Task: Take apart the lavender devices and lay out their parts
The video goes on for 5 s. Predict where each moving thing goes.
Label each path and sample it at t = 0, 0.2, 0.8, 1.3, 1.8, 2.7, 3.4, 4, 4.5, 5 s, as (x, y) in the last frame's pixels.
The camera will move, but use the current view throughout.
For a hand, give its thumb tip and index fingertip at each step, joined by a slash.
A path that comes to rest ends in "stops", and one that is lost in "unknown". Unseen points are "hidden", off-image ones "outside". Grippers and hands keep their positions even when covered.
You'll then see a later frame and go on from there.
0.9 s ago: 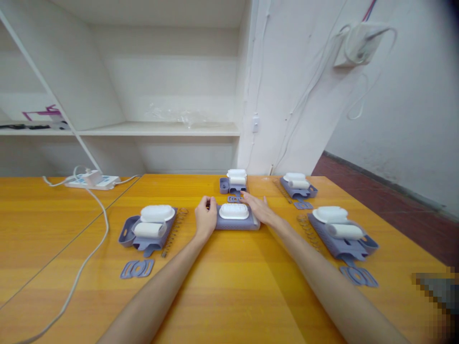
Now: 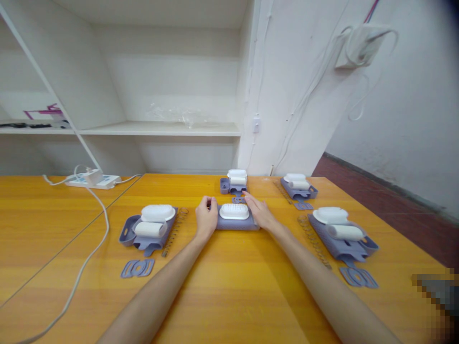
white lint roller: hidden hidden (254, 216) (254, 217) (255, 216) (255, 216) (255, 217) (251, 207) (250, 207) (253, 214)
left hand: (215, 199)/(216, 204) (214, 198)/(216, 204) (213, 197)/(216, 203) (237, 214)/(227, 204) (241, 228)/(228, 203) (241, 228)/(227, 202) (241, 229)/(228, 201) (236, 221)/(222, 196) (235, 220)/(220, 195) (235, 225)/(224, 198)
right hand: (246, 198)/(242, 192) (248, 197)/(244, 190) (244, 226)/(246, 203) (245, 229)/(246, 203) (245, 230)/(246, 202) (247, 231)/(247, 203) (251, 233)/(248, 205) (250, 228)/(256, 198) (249, 226)/(256, 196) (245, 226)/(248, 199)

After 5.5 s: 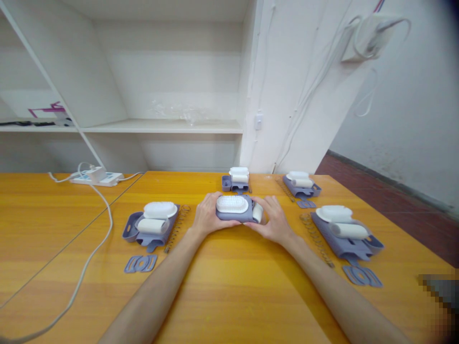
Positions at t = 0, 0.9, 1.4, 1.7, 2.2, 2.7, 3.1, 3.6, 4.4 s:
white lint roller: (257, 212) (258, 208) (259, 208) (266, 204) (259, 211) (257, 214) (257, 215) (265, 206) (267, 205)
clear plastic roller cover: hidden (257, 223) (257, 223) (257, 223) (257, 223) (258, 222) (260, 220) (265, 215) (273, 206)
right hand: (248, 223)/(250, 199) (252, 218)/(260, 202) (254, 220)/(260, 204) (260, 212)/(266, 197) (259, 220)/(256, 202) (255, 222)/(253, 206) (255, 223)/(252, 205) (264, 211)/(262, 199) (245, 221)/(245, 208)

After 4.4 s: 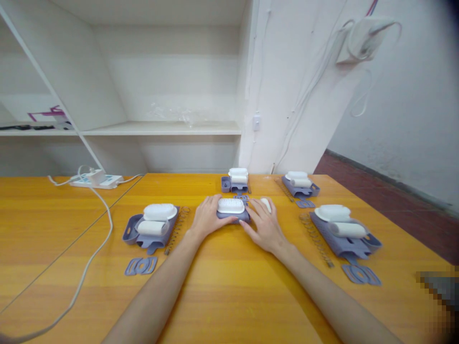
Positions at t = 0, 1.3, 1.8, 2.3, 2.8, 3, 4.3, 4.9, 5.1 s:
white oval brush: (231, 205) (231, 208) (230, 208) (227, 207) (228, 207) (229, 207) (228, 208) (216, 191) (209, 189)
left hand: (235, 218)/(224, 198) (236, 225)/(224, 195) (236, 225)/(225, 194) (235, 220)/(224, 193) (230, 208)/(226, 196) (229, 207)/(226, 197) (229, 211)/(229, 201) (218, 194)/(215, 185) (213, 190)/(208, 181)
right hand: (244, 221)/(244, 208) (243, 227)/(244, 206) (242, 225)/(241, 208) (241, 223)/(244, 198) stops

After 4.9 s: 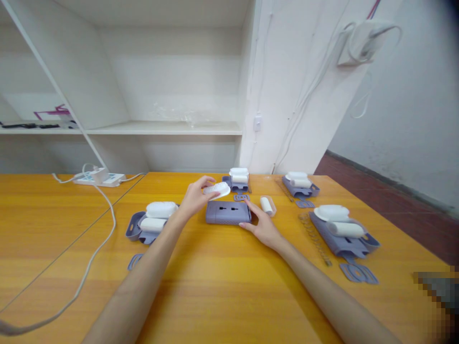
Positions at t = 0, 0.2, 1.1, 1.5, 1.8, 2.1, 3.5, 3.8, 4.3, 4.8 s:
lavender device housing: (232, 213) (231, 213) (228, 220) (229, 221) (232, 219) (228, 214) (240, 207) (239, 207) (237, 207) (233, 199)
white oval brush: (217, 189) (210, 187) (220, 200) (217, 203) stops
lavender end cap: (211, 213) (210, 213) (205, 222) (206, 228) (207, 231) (216, 234) (245, 229) (245, 230) (241, 230) (240, 222)
left hand: (219, 193)/(216, 184) (214, 189)/(209, 180) (220, 200)/(217, 194) (234, 218)/(231, 202) (234, 232)/(238, 207) (239, 216)/(233, 191) (243, 194)/(234, 186) (242, 195)/(233, 190) (238, 197)/(235, 186) (234, 188)/(231, 176)
right hand: (241, 223)/(244, 199) (241, 224)/(245, 199) (241, 231)/(240, 205) (242, 231)/(242, 203) (241, 230)/(243, 201) (244, 220)/(249, 196) (250, 213)/(248, 200) (249, 213)/(248, 200) (246, 215)/(245, 200) (242, 219)/(238, 209)

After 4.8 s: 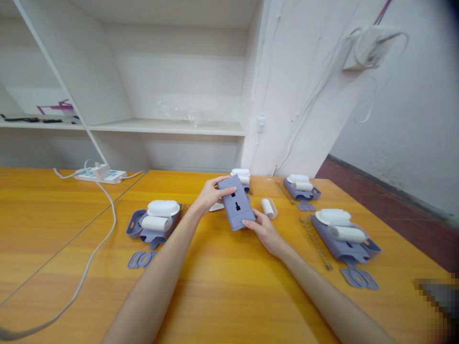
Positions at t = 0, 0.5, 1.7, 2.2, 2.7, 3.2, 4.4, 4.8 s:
lavender device housing: (236, 200) (237, 199) (239, 197) (213, 179) (222, 212) (227, 238) stops
lavender end cap: (242, 224) (243, 221) (247, 219) (248, 220) (260, 206) (258, 207) (256, 213) (257, 210)
metal coil spring: hidden hidden hidden hidden (270, 186) (264, 186) (257, 188) (246, 182)
lavender oval pusher plate: hidden hidden hidden hidden (280, 168) (270, 167) (257, 172) (245, 164)
left hand: (237, 189)/(234, 177) (239, 188)/(236, 176) (238, 186)/(235, 176) (207, 171)/(201, 169) (227, 200)/(225, 190) (234, 222)/(236, 202) (257, 204)/(256, 202) (252, 192)/(252, 193)
right hand: (244, 220)/(240, 211) (244, 218)/(239, 211) (246, 214)/(245, 220) (245, 221)/(248, 222) (257, 210)/(261, 202) (254, 211)/(257, 205) (248, 215)/(255, 213) (250, 214)/(257, 212)

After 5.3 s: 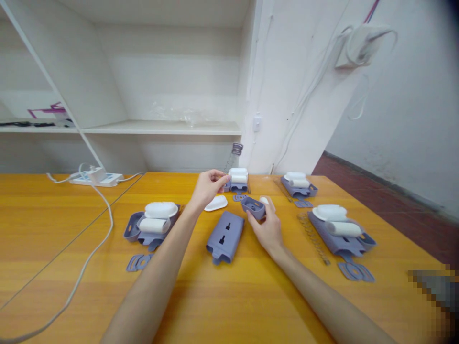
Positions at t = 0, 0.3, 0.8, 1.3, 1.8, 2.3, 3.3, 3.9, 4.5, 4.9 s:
metal coil spring: (231, 163) (235, 173) (239, 181) (243, 193) (246, 195) (249, 194) (229, 194) (211, 210) (207, 218) (203, 223)
lavender oval pusher plate: (237, 149) (245, 169) (252, 180) (258, 203) (261, 207) (263, 206) (262, 230) stops
left hand: (233, 177)/(228, 178) (228, 177)/(224, 175) (229, 180)/(227, 181) (231, 185)/(228, 189) (236, 193)/(234, 190) (235, 185)/(228, 195) (229, 177)/(219, 191) (220, 171)/(215, 184) (215, 191)/(209, 191) (218, 200)/(213, 193)
right hand: (249, 212)/(255, 204) (246, 214)/(251, 207) (245, 214)/(250, 209) (256, 209)/(262, 197) (264, 204)/(264, 199) (267, 204)/(268, 197) stops

